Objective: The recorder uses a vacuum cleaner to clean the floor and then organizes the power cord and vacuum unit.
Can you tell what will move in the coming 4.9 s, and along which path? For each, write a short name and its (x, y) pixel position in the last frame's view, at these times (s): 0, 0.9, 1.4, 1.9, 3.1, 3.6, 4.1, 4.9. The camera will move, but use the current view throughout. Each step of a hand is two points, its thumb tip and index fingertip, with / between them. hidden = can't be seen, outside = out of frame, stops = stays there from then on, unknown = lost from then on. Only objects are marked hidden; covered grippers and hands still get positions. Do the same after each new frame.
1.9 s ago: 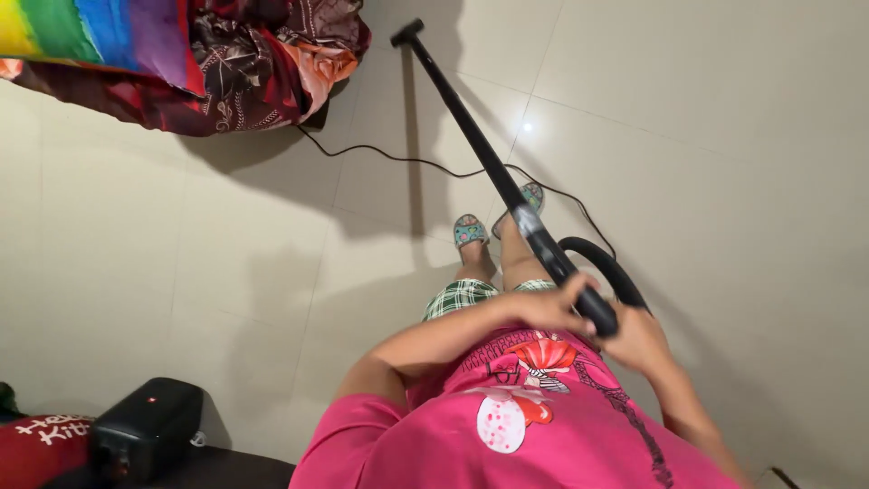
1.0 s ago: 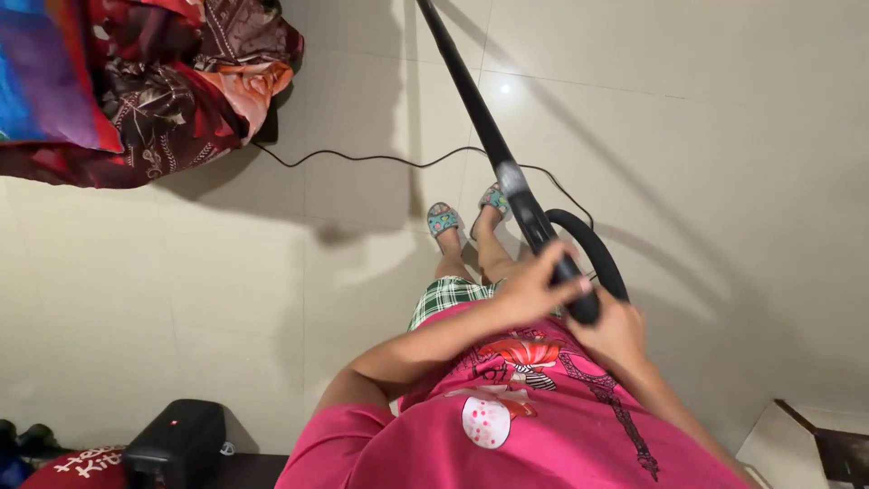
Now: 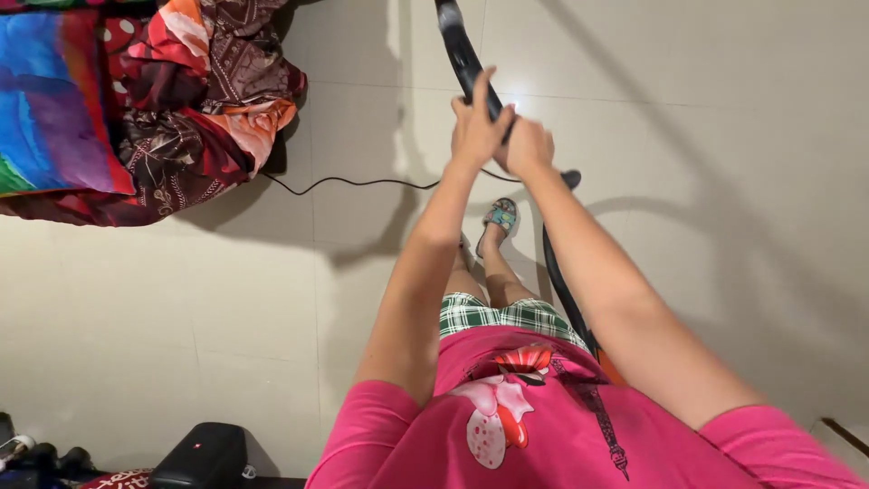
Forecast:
black vacuum wand with hose: (455, 30) (492, 107) (507, 177) (494, 280) (464, 279) (465, 319) (448, 417) (381, 400)
left hand: (512, 109)/(488, 67) (533, 199)/(522, 167) (533, 289)/(528, 260) (505, 448)/(515, 410) (506, 349)/(497, 333) (501, 408)/(495, 388) outside outside/(442, 479)
right hand: (498, 140)/(508, 132) (502, 233)/(519, 217) (499, 306)/(530, 282) (488, 444)/(510, 424) (476, 380)/(496, 364) (479, 420)/(497, 406) outside outside

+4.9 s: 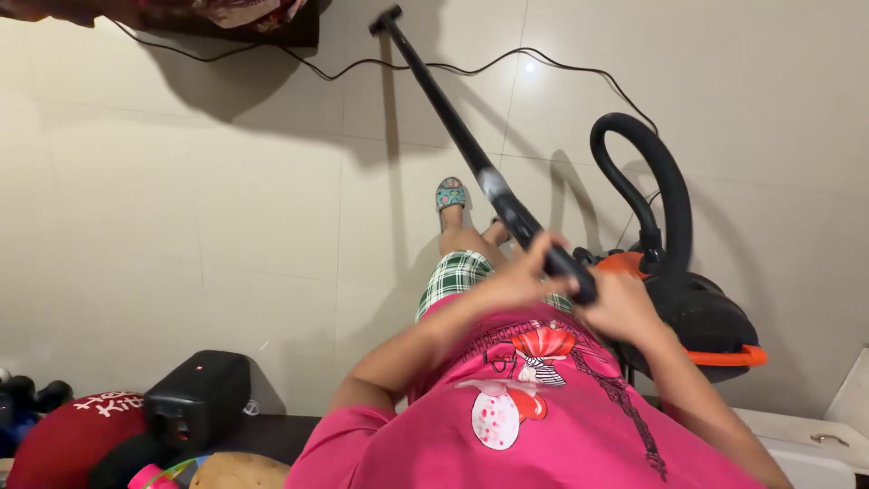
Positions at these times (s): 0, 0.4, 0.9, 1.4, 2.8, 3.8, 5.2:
black vacuum wand with hose: (481, 166) (424, 124) (441, 133) (631, 93) (707, 18) outside outside
left hand: (571, 286)/(561, 245) (511, 205)/(498, 183) (537, 217)/(521, 198) (667, 190)/(656, 173) (660, 137)/(673, 109) (696, 115)/(720, 92) (838, 64)/(868, 53)
right hand: (575, 308)/(582, 287) (515, 246)/(520, 224) (532, 252)/(543, 232) (611, 227)/(647, 211) (590, 147)/(632, 146) (634, 123)/(678, 127) (768, 42)/(773, 71)

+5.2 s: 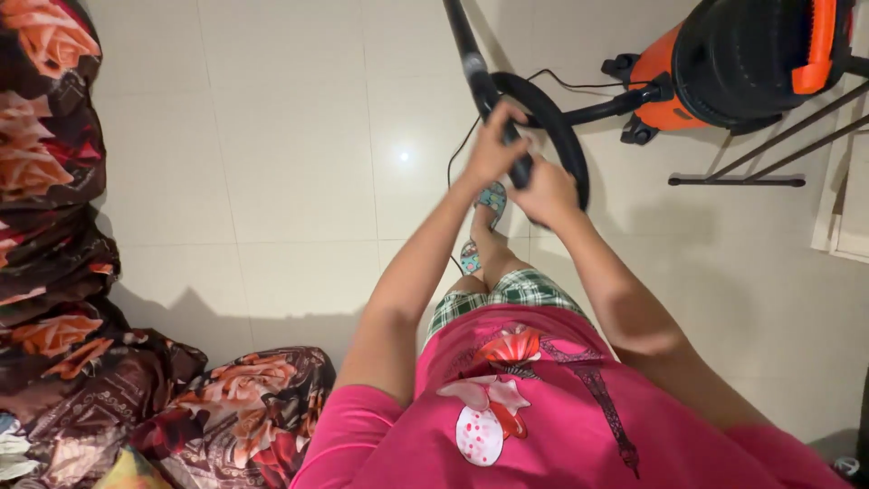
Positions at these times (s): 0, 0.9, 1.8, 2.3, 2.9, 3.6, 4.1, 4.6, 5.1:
black vacuum wand with hose: (474, 65) (527, 58) outside outside outside outside outside outside outside
left hand: (529, 139)/(519, 118) (580, 198)/(571, 170) (471, 63)/(473, 46) outside outside outside outside outside outside
right hand: (510, 191)/(528, 171) (540, 247)/(572, 217) (428, 119)/(464, 118) (489, 22)/(520, 33) outside outside outside outside outside

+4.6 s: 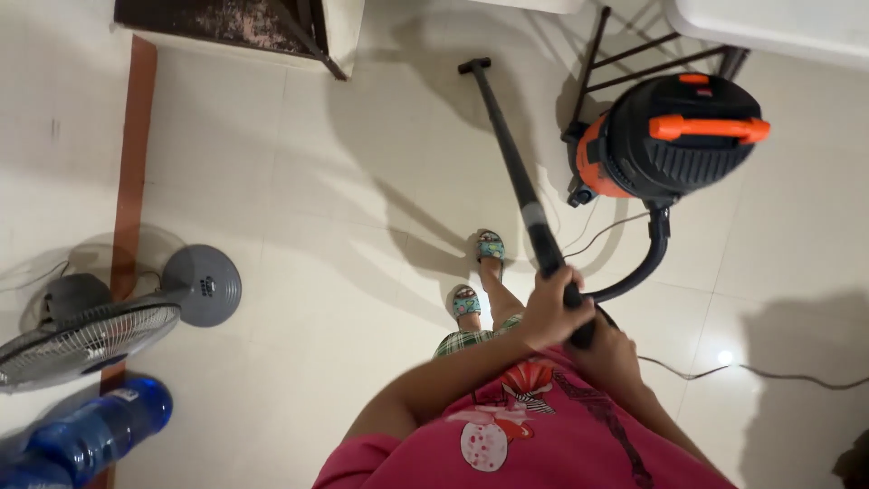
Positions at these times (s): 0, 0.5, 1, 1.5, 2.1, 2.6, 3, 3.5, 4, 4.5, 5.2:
black vacuum wand with hose: (525, 197) (522, 229) (555, 174) (588, 247) (576, 283) (584, 283) (531, 332) (550, 354) (559, 288) (572, 241) (586, 240)
black and orange vacuum canister: (665, 139) (665, 139) (665, 139) (665, 139) (665, 139) (665, 139) (665, 139) (665, 139) (665, 139) (659, 139) (635, 194)
left hand: (591, 305)/(578, 284) (561, 341)/(553, 320) (570, 246)/(564, 230) (612, 360)/(607, 328) (615, 429)/(608, 394) (615, 402)/(609, 377) (591, 455)/(612, 423) (652, 371)/(647, 351) (683, 298)/(664, 270) (684, 229)/(665, 208) (718, 251)/(705, 237)
right hand: (562, 335)/(580, 314) (530, 358)/(545, 347) (531, 271)/(554, 263) (570, 367)/(587, 368) (570, 441)/(589, 425) (574, 420)/(590, 398) (621, 468)/(619, 431) (673, 366)/(667, 341) (697, 245)/(701, 228) (703, 135)/(717, 109) (670, 153)/(675, 142)

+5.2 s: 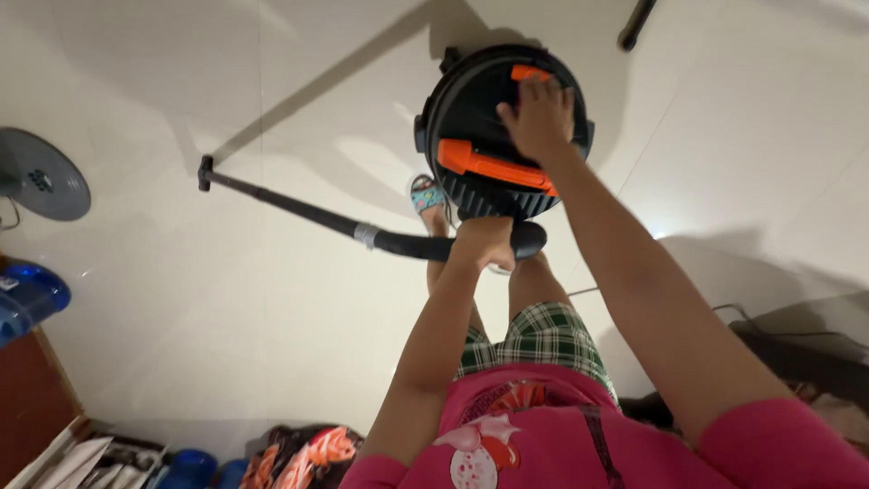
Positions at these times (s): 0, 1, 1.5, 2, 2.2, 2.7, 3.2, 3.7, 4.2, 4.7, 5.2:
black vacuum wand with hose: (358, 232) (329, 236) (336, 238) (423, 134) (427, 135) (429, 134) (432, 153) (432, 153) (432, 153) hidden hidden
black and orange vacuum canister: (502, 130) (505, 126) (514, 114) (514, 114) (514, 114) (514, 114) (514, 114) (514, 114) (514, 114) hidden hidden
left hand: (504, 266)/(505, 240) (467, 262)/(480, 238) (476, 301)/(495, 273) (534, 139)/(566, 109) (523, 140)/(549, 109) (541, 154)/(573, 110) (610, 277)/(641, 255) (731, 348)/(736, 333) (854, 391)/(851, 378) outside outside
right hand: (501, 107)/(521, 83) (510, 186)/(503, 165) (523, 277)/(538, 246) (604, 177)/(636, 160) (592, 160)/(616, 124) (594, 170)/(627, 110) (597, 268)/(622, 246) (722, 370)/(723, 359) (852, 396)/(858, 380) outside outside

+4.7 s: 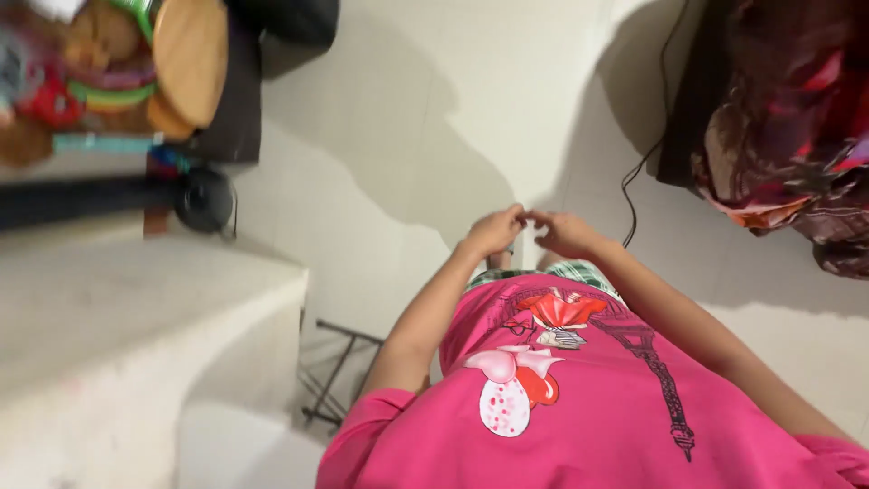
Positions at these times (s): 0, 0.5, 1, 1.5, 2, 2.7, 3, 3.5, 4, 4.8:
black power cord with plug: (629, 183) (629, 183) (629, 183) (629, 183) (629, 183) (629, 183) (629, 183) outside outside outside
left hand: (519, 220)/(518, 216) (552, 14)/(550, 11) outside outside outside outside outside outside outside outside
right hand: (536, 243)/(522, 217) (627, 72)/(633, 59) outside outside outside outside outside outside outside outside

